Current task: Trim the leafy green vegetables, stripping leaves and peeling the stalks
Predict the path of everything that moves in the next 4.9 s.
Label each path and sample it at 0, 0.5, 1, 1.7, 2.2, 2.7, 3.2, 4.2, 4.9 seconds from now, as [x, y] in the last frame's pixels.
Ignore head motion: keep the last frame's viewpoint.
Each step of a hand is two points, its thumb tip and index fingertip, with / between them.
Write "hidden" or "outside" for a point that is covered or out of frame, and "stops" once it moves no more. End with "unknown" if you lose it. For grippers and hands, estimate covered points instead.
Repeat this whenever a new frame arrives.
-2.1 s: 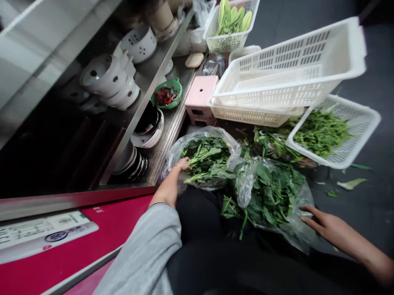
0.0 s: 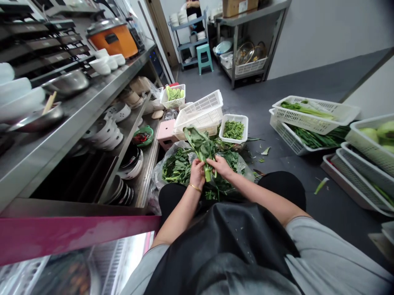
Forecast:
leafy green vegetable stalk: [205, 162] [199, 157] [199, 156] [204, 159] [207, 153] [203, 162] [208, 163] [204, 165] [195, 167]
left hand: [205, 161]/[200, 161] [200, 156]/[200, 159] [200, 154]/[199, 158] [202, 156]/[206, 163] [210, 157]/[209, 164] [200, 156]/[204, 165] [207, 161]/[209, 166] [208, 162]/[207, 167] [195, 160]/[199, 166]
right hand: [205, 160]/[208, 163] [214, 157]/[214, 158] [213, 155]/[212, 154] [205, 154]/[208, 153] [208, 151]/[208, 149] [203, 162]/[205, 162] [204, 156]/[206, 153] [215, 165]/[217, 164] [229, 173]/[231, 166]

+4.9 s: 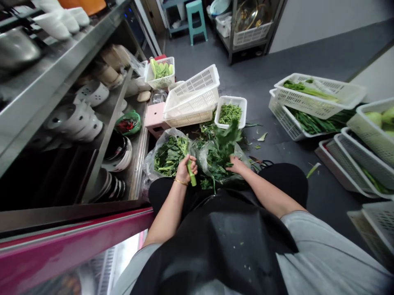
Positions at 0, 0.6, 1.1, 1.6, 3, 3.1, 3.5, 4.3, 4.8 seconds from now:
leafy green vegetable stalk: [188, 161] [197, 159] [195, 161] [196, 161] [200, 172] [199, 172] [204, 162] [199, 139] [199, 125]
left hand: [188, 153]/[194, 159] [196, 153]/[201, 162] [195, 154]/[198, 160] [198, 157]/[199, 163] [196, 164]/[202, 173] [197, 163]/[203, 173] [202, 158]/[206, 161] [194, 131]/[199, 136] [200, 128]/[200, 130]
right hand: [226, 164]/[229, 156] [198, 176]/[203, 175] [204, 178]/[206, 176] [199, 177]/[205, 178] [209, 162]/[212, 160] [207, 163]/[210, 161] [205, 158]/[209, 157] [199, 129]/[202, 131] [199, 122]/[202, 124]

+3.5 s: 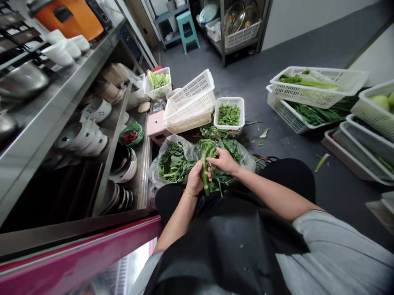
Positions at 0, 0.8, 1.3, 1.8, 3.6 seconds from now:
leafy green vegetable stalk: [205, 166] [198, 144] [197, 130] [199, 140] hidden
left hand: [202, 162]/[207, 165] [193, 136]/[199, 140] [199, 132]/[199, 135] [196, 134]/[200, 135] unknown
right hand: [206, 161]/[209, 160] [197, 134]/[201, 135] [197, 127]/[201, 128] [226, 115]/[233, 107] [225, 153]/[226, 154]

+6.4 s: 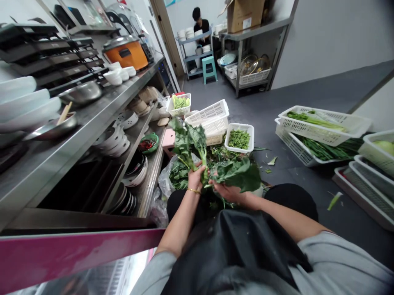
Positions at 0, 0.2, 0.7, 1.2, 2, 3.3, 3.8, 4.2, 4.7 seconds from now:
leafy green vegetable stalk: [203, 156] [206, 153] [202, 163] [204, 170] [201, 172] [209, 179] [204, 175] [205, 176] [208, 177]
leafy green vegetable stalk: [186, 150] [192, 153] [185, 166] [191, 163] [188, 167] [192, 163] [191, 166] [188, 168] [191, 171]
left hand: [206, 168]/[203, 163] [211, 172]/[207, 167] [201, 171]/[203, 172] [208, 174]/[204, 173] [199, 177]/[204, 176] [211, 180]/[205, 176] [201, 179]/[204, 179] [205, 181]/[203, 177] [208, 184]/[207, 180]

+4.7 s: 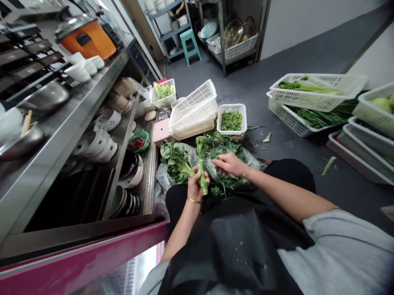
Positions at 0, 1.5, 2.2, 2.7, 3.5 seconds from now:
leafy green vegetable stalk: [201, 166] [196, 176] [195, 184] [196, 182] hidden
leafy green vegetable stalk: [182, 163] [184, 161] [182, 159] [188, 160] [188, 154]
left hand: [201, 173]/[200, 169] [197, 169]/[198, 168] [193, 176]/[201, 176] [197, 177]/[202, 176] [207, 171]/[204, 168]
right hand: [210, 165]/[214, 171] [204, 173]/[208, 173] [202, 163]/[204, 166] [200, 161]/[206, 162] unknown

